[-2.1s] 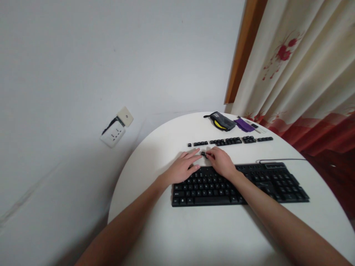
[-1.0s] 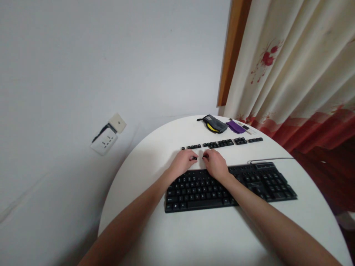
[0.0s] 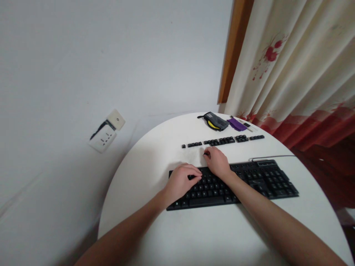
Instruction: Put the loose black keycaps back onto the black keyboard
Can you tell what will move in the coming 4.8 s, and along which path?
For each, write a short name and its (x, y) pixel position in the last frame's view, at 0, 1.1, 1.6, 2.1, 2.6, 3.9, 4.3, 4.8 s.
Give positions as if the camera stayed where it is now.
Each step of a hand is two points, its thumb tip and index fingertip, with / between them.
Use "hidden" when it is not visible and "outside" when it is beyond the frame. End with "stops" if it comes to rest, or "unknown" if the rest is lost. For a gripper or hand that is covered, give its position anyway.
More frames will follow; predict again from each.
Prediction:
left hand: (202, 177)/(204, 178) (201, 176)/(204, 177) (201, 175)/(204, 177) (200, 176)/(204, 176) (199, 175)/(203, 177) (199, 178)/(204, 181) (199, 175)/(204, 175) (193, 175)/(204, 176)

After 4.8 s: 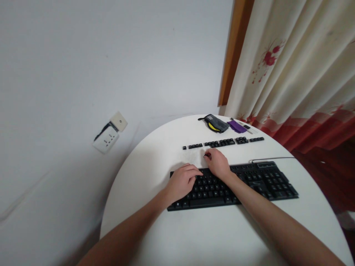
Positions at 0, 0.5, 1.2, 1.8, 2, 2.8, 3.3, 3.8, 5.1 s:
small black keycap: (206, 154) (206, 171) (205, 175) (207, 175) (206, 174) (207, 175) hidden hidden hidden
right hand: (206, 156)/(205, 156) (207, 172)/(205, 172) (207, 178)/(206, 181) (208, 176)/(208, 181) (208, 175)/(206, 179) (208, 176)/(208, 181) (214, 161)/(213, 154) (208, 153)/(210, 147) (207, 151)/(206, 149)

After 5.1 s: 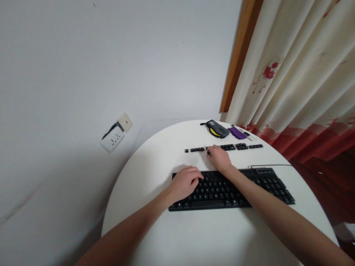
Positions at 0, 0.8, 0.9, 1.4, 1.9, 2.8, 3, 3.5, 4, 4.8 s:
small black keycap: (209, 153) (209, 163) (209, 167) (208, 177) (204, 176) (215, 176) stops
small black keycap: hidden hidden hidden (213, 178) (215, 175) (220, 172) (218, 175) stops
left hand: (197, 178)/(205, 181) (203, 177)/(206, 169) (205, 179)/(206, 168) (207, 180)/(210, 176) (204, 179)/(206, 175) (212, 178)/(215, 177) (212, 179)/(215, 177) (213, 179)/(217, 180) stops
right hand: (209, 155)/(208, 153) (209, 163)/(208, 163) (210, 168)/(208, 167) (208, 186)/(208, 177) (214, 178)/(212, 171) (220, 173)/(219, 175) (219, 177)/(218, 178) (220, 179)/(219, 181) stops

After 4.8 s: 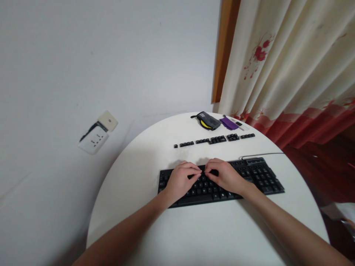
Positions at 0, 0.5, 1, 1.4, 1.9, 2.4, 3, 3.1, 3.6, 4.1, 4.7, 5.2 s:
small black keycap: (210, 143) (210, 143) (210, 143) (210, 143) (210, 143) (210, 143) (210, 143) (210, 143) (211, 143) (208, 147) (196, 160) (193, 158)
small black keycap: (214, 142) (214, 142) (214, 142) (214, 142) (214, 142) (214, 142) (214, 142) (214, 142) (215, 144) (215, 146) (203, 157) (207, 155)
left hand: (200, 174)/(204, 175) (200, 174)/(203, 176) (193, 175)/(204, 177) (193, 176)/(203, 176) (195, 175)/(204, 173) (195, 175)/(204, 175) (194, 175)/(204, 174) (194, 175)/(204, 174) (194, 177)/(204, 175) (195, 177)/(203, 174) (193, 165)/(196, 161) (196, 160)/(197, 158)
right hand: (207, 174)/(207, 177) (207, 173)/(207, 177) (206, 174)/(206, 178) (206, 174)/(209, 179) (205, 172)/(204, 175) (205, 171)/(204, 174) (205, 171)/(204, 174) (207, 167)/(205, 169) (209, 149)/(210, 141) (206, 153)/(207, 146) (204, 160)/(201, 154) (208, 157)/(204, 157)

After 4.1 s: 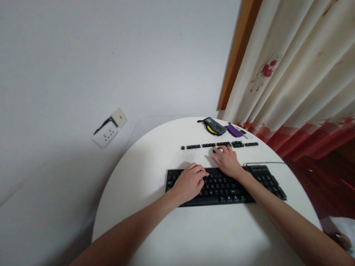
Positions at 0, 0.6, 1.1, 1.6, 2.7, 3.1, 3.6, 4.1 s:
small black keycap: (214, 151) (204, 163) (200, 160) (216, 165) (219, 174) stops
small black keycap: (221, 151) (210, 160) (213, 159) (228, 162) (223, 173) stops
left hand: (203, 178)/(211, 176) (200, 167)/(204, 163) (203, 163)/(204, 160) (215, 167)/(216, 163) (217, 174)/(221, 176) stops
right hand: (213, 157)/(213, 150) (211, 163)/(208, 157) (214, 161)/(211, 160) (228, 164)/(225, 162) (224, 175)/(221, 174) (224, 174)/(222, 176) (225, 175)/(221, 178) (228, 176)/(221, 176)

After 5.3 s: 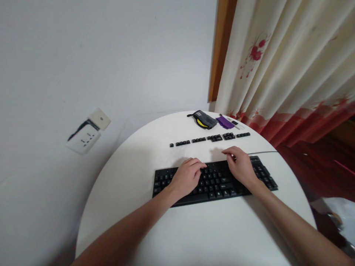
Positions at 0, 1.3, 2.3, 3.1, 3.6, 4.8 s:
small black keycap: (214, 140) (198, 160) (198, 160) (220, 169) stops
wide black keycap: (219, 139) (205, 155) (224, 152) (230, 150) (227, 153) (226, 154)
left hand: (199, 169)/(209, 168) (195, 164)/(201, 162) (199, 164)/(204, 164) (216, 171)/(223, 170) (216, 169)/(222, 169) (217, 169)/(219, 169)
right hand: (228, 155)/(222, 154) (200, 165)/(200, 155) (224, 154)/(221, 151) (228, 154)/(225, 150) (226, 156)/(223, 153) (225, 157)/(221, 154)

